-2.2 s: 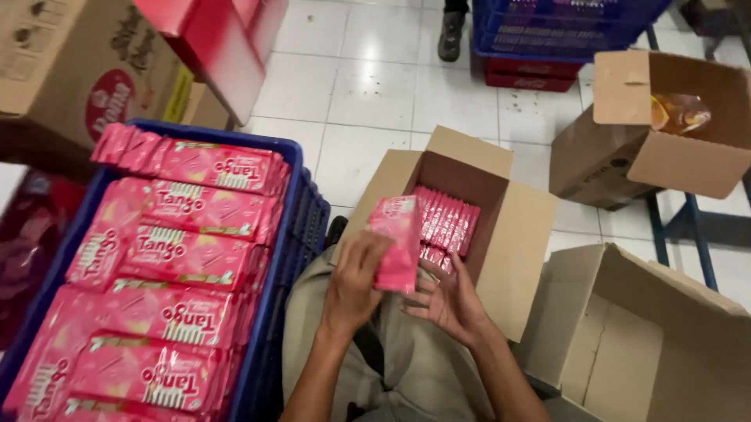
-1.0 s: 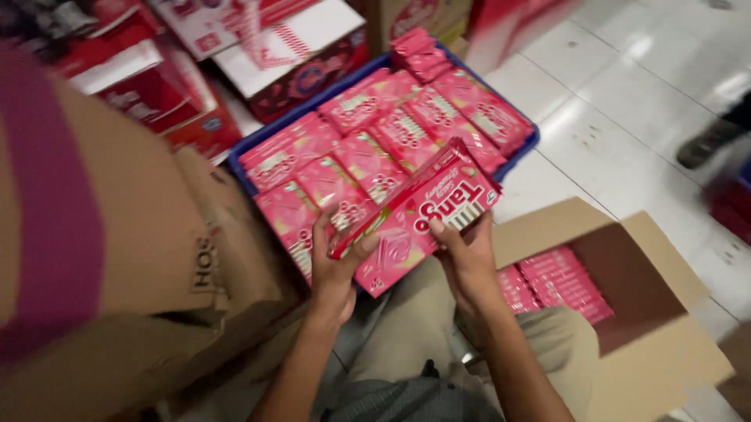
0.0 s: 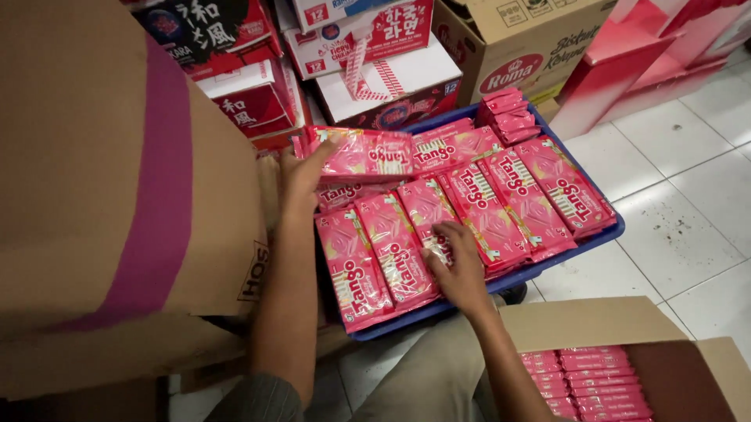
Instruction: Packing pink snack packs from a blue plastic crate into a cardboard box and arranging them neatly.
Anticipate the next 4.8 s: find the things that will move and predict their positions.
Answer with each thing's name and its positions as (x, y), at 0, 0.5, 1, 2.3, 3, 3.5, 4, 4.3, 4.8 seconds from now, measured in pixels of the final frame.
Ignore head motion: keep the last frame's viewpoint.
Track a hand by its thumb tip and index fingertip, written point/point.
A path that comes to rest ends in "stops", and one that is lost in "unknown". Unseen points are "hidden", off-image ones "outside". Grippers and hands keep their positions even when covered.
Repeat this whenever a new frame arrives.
left hand: (339, 142)/(301, 148) (330, 152)/(319, 168) (367, 172)/(359, 139) (380, 159)/(363, 128) (389, 153)/(373, 121) (374, 168)/(366, 128) (438, 148)/(430, 134) (459, 147)/(427, 141) (466, 151)/(440, 132)
right hand: (424, 253)/(434, 227) (415, 258)/(424, 233) (416, 258)/(420, 235) (419, 257)/(420, 231) (419, 256)/(420, 228) (421, 256)/(420, 229) (420, 256)/(421, 228) (420, 253)/(422, 226) (444, 263)/(445, 246)

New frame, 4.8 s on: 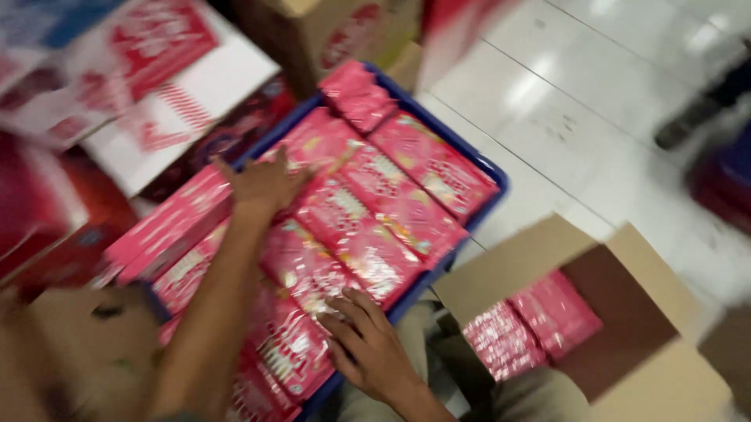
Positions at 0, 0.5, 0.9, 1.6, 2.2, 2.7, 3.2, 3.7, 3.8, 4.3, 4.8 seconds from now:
bunch of pink Tango wafer packs: hidden (537, 363) (537, 363) (523, 362) (523, 360) (559, 355) (601, 344) (648, 414) (656, 417) (545, 389) (372, 334)
left hand: (321, 168)/(287, 150) (626, 227)/(627, 192) (530, 308)/(548, 284) (523, 284)/(548, 278) (527, 283)/(549, 280) (522, 305)/(538, 287) (552, 354)/(583, 312) outside/(659, 379) outside/(656, 372) outside/(514, 372) (356, 397)/(341, 313)
right hand: (332, 339)/(325, 318) (538, 358)/(534, 340) (537, 366)/(539, 358) (547, 346)/(548, 351) (542, 344)/(543, 349) (560, 352)/(560, 355) (609, 372)/(614, 374) outside outside/(720, 420) (550, 396)/(548, 367) (371, 364)/(418, 304)

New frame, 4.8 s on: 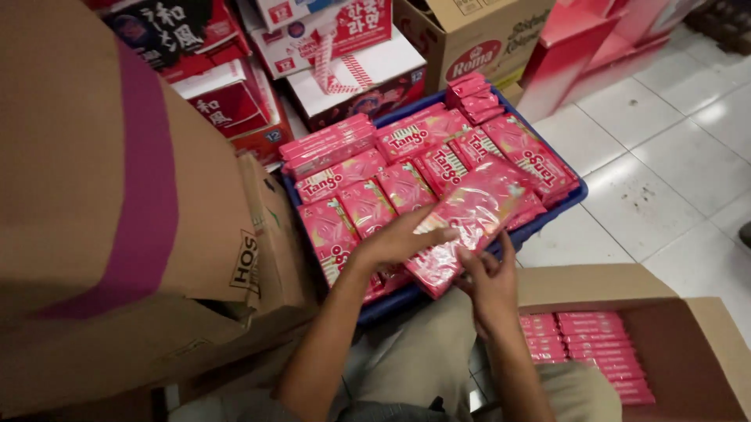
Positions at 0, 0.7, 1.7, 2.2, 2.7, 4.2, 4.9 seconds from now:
bunch of pink Tango wafer packs: (469, 225) (382, 198) (351, 162) (343, 163) (341, 162) hidden hidden
left hand: (464, 237)/(449, 205) (371, 234)/(356, 174) (366, 187)/(365, 137) (372, 179)/(363, 149) (383, 168)/(363, 147) (557, 303)/(591, 302) (573, 300)/(596, 301)
right hand: (460, 250)/(499, 234) (370, 221)/(408, 192) (384, 239)/(382, 218) (387, 242)/(385, 220) (396, 245)/(390, 230) (562, 385)/(565, 397) (567, 364)/(571, 392)

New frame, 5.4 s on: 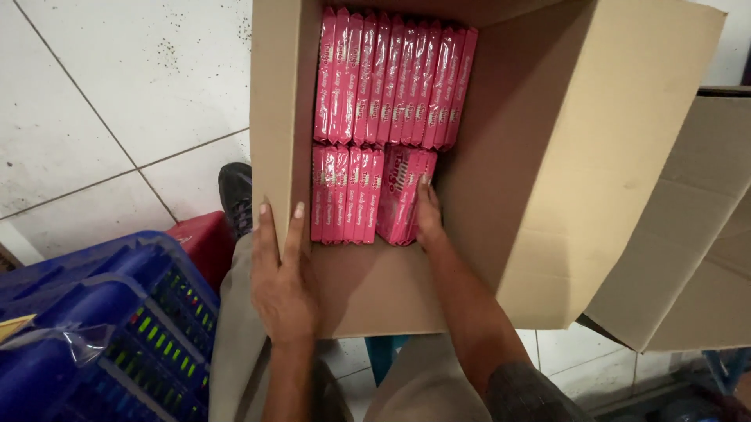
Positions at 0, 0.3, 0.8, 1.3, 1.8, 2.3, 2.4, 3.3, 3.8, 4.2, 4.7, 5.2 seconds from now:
bunch of pink Tango wafer packs: (405, 196) (405, 196) (407, 194) (409, 200) (442, 336) hidden hidden outside outside outside outside outside
left hand: (291, 246)/(298, 210) (291, 252)/(298, 210) (292, 247)/(300, 207) (296, 255)/(299, 207) outside unknown
right hand: (422, 177)/(412, 176) (433, 182)/(414, 187) (397, 165)/(439, 164) (396, 199)/(429, 186) (469, 341)/(464, 268) unknown

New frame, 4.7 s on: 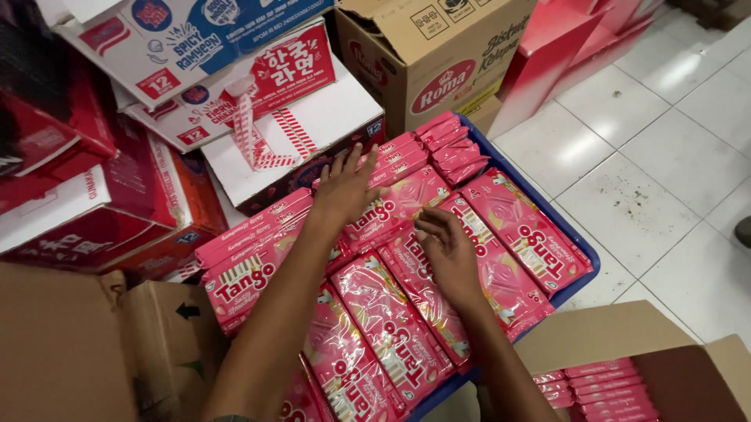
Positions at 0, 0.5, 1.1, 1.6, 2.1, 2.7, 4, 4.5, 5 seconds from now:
bunch of pink Tango wafer packs: (546, 397) (546, 397) (546, 397) (546, 397) (546, 397) (547, 390) outside outside outside
left hand: (387, 191)/(374, 150) (307, 240)/(277, 216) (320, 265)/(296, 228) (621, 420)/(629, 367) (588, 397)/(596, 371) (559, 362)/(563, 350) outside outside outside
right hand: (417, 236)/(424, 210) (424, 290)/(440, 254) outside/(566, 398) outside outside (539, 375)/(560, 401) outside outside outside/(366, 409)

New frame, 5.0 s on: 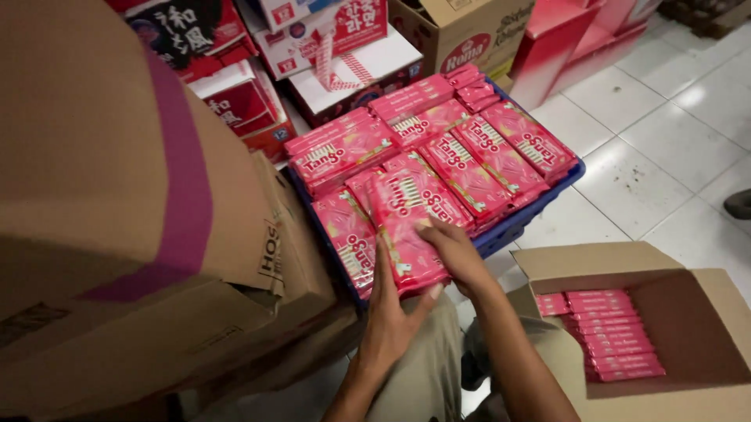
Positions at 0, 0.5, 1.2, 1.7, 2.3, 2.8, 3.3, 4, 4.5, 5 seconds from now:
bunch of pink Tango wafer packs: (406, 230) (364, 227) (356, 229) (336, 231) stops
bunch of pink Tango wafer packs: (552, 305) (552, 305) (552, 305) (552, 305) (552, 305) (552, 305) (552, 313) (553, 319) (626, 316) (600, 259)
left hand: (437, 290)/(381, 241) (389, 281)/(339, 247) (387, 277)/(335, 248) (476, 310)/(462, 283) (601, 316)/(612, 300) (579, 280)/(587, 271) (581, 277)/(586, 271) (578, 273)/(583, 268) (586, 268)/(596, 261) (597, 255)/(547, 210)
right hand: (419, 229)/(422, 225) (372, 221)/(376, 211) (371, 220)/(371, 208) (511, 279)/(501, 267) (606, 362)/(602, 357) (552, 309)/(556, 323) (543, 319)/(544, 327) (540, 321)/(557, 334) (627, 330)/(616, 331) (589, 284)/(596, 265)

